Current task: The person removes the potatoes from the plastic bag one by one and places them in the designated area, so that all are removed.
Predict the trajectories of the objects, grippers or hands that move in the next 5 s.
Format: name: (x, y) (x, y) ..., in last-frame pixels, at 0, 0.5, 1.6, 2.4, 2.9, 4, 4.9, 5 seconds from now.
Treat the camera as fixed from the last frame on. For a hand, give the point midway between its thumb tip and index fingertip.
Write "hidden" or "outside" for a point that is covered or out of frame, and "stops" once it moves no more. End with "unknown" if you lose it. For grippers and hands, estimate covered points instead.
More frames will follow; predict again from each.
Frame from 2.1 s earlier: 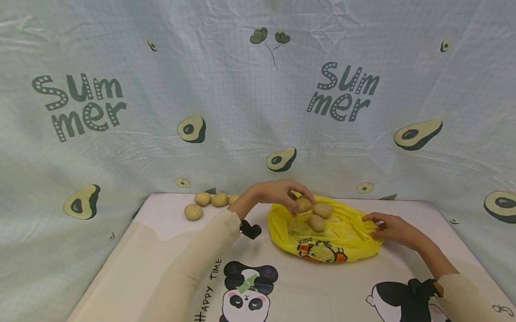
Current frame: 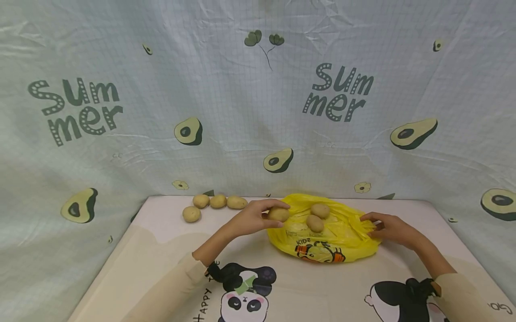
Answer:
small yellow potato: (278, 215) (275, 215) (259, 216) (242, 216) (229, 212) (222, 212) (216, 212) (215, 212)
left hand: (283, 218) (280, 217) (264, 217) (246, 216) (232, 213) (225, 212) (219, 213) (218, 214)

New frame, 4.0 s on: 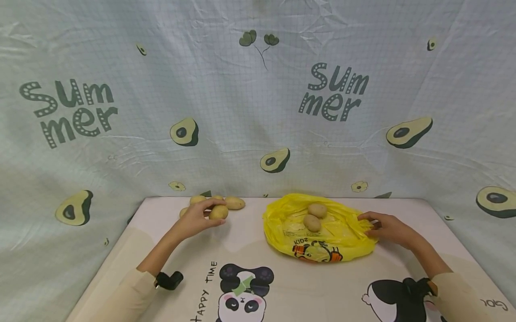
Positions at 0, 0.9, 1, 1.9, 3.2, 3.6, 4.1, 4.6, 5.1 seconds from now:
small yellow potato: (218, 213) (213, 213) (212, 213) (208, 214) stops
left hand: (222, 213) (216, 213) (215, 214) (209, 215) (208, 218) (209, 215) (213, 213) (246, 211) (268, 209)

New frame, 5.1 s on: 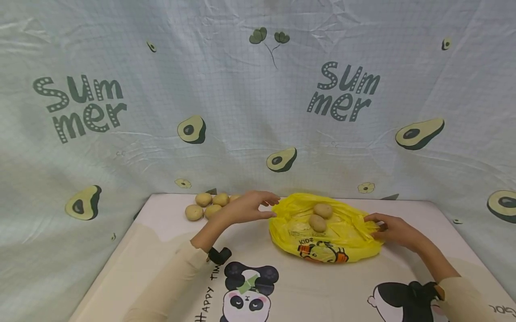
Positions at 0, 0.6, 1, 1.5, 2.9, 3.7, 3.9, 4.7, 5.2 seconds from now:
small oval yellow potato: (318, 223) (318, 223) (318, 223) (318, 223) (315, 218) (309, 205) (307, 204) (301, 211) (296, 211)
left hand: (274, 209) (295, 210) (308, 216) (318, 220) (315, 221) (311, 207) (313, 208) (308, 215) (302, 216)

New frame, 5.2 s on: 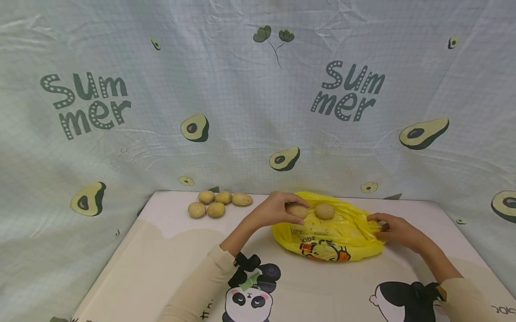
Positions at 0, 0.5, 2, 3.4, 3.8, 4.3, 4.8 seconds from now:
small oval yellow potato: (298, 211) (295, 213) (278, 212) (261, 212) (255, 211) (245, 207) (242, 211)
left hand: (304, 216) (302, 217) (285, 217) (267, 217) (262, 216) (250, 211) (246, 214)

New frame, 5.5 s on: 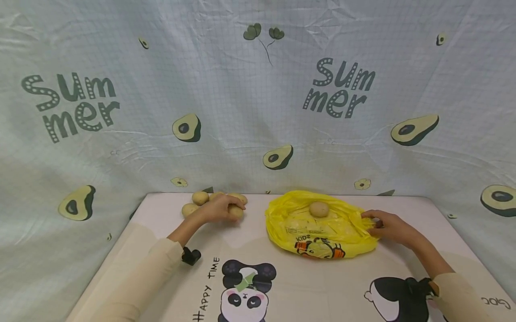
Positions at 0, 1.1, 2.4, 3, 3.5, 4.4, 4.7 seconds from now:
left hand: (238, 216) (237, 217) (235, 213) (282, 205) (320, 207) (319, 213) (320, 213)

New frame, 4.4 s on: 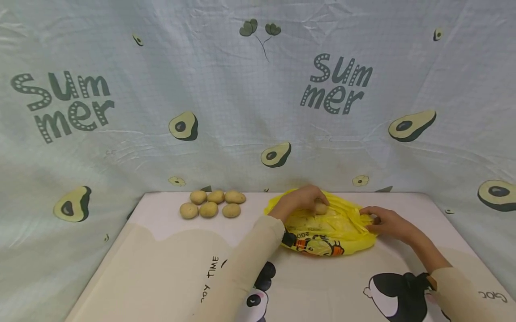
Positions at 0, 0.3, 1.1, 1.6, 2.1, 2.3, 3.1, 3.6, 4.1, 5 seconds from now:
small yellow potato: (320, 208) (320, 209) (306, 208) (291, 212) (272, 211) (267, 213) (243, 223) (229, 230) (216, 232) (206, 232)
left hand: (318, 210) (318, 210) (307, 212) (292, 215) (275, 215) (268, 216) (245, 227) (231, 233) (218, 234) (207, 233)

